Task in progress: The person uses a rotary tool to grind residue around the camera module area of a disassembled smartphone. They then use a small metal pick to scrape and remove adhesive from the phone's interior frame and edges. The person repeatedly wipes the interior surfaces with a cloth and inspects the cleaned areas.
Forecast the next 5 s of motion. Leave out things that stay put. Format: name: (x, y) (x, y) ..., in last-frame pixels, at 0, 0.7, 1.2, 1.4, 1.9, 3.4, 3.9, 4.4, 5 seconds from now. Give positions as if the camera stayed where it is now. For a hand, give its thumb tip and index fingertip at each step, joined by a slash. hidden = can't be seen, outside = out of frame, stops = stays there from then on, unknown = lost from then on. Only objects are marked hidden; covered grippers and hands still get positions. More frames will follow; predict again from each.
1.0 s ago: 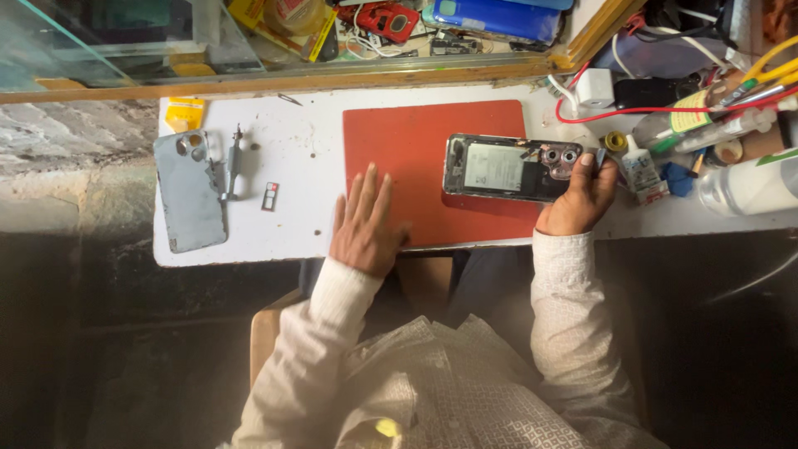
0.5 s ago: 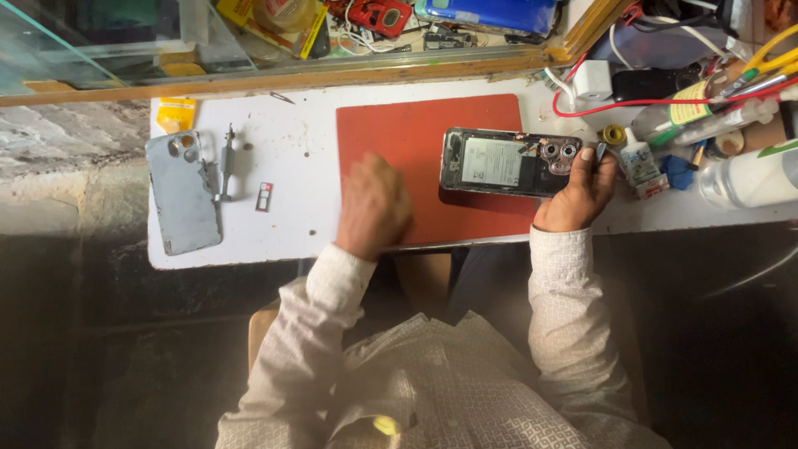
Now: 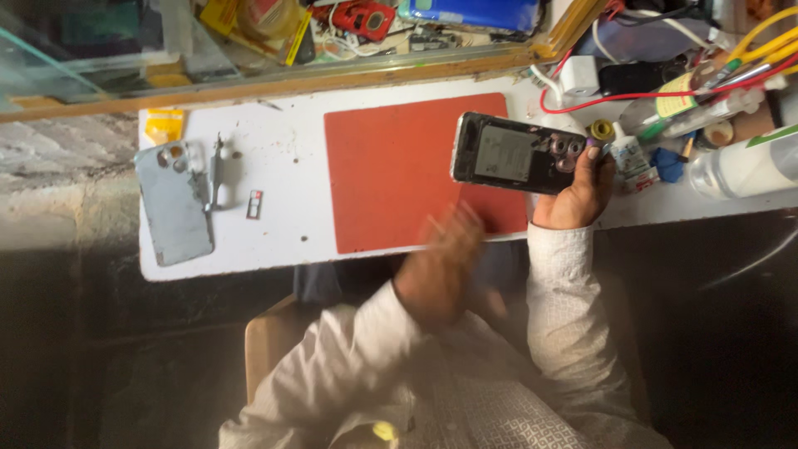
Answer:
disassembled smartphone with exposed battery: (524, 155) (522, 156) (514, 163) (508, 166) (473, 159) (479, 153) stops
small flat metal pick: (595, 152) (605, 150) (600, 151) (595, 148) (572, 142) (431, 152) (421, 157) (430, 153) (477, 138)
left hand: (492, 286)/(464, 209) (449, 226)/(439, 171) (398, 179)/(376, 142) (439, 169)/(425, 133) (433, 161)/(433, 146) (434, 172)/(438, 150) stops
right hand: (596, 148)/(596, 134) (594, 149)/(591, 140) (588, 150)/(582, 150) (584, 147)/(580, 146) (558, 145)/(561, 141) (434, 162)/(436, 152) (426, 166)/(429, 157) (439, 161)/(439, 154) (437, 155)/(439, 154)

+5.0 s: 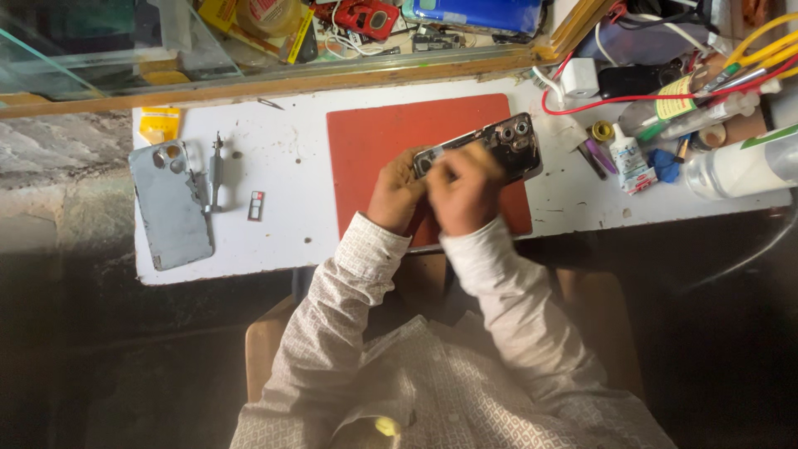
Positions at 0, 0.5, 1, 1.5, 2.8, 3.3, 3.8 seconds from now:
disassembled smartphone with exposed battery: (481, 152) (475, 162) (477, 164) (479, 167) (472, 181) (464, 186) (461, 191)
small flat metal pick: (480, 139) (514, 128) (561, 129) (566, 141) (556, 165) (540, 182) (534, 188)
left hand: (432, 173)/(439, 152) (431, 178)/(438, 149) (414, 157)/(425, 143) (397, 148)/(422, 141) (417, 160)/(410, 158) (429, 166)/(418, 162) (426, 167)/(416, 166)
right hand: (441, 155)/(443, 155) (513, 137)/(517, 140) (558, 138)/(560, 132) (558, 147)/(563, 139) (547, 168)/(552, 162) (535, 181)/(544, 175) (530, 188)/(539, 180)

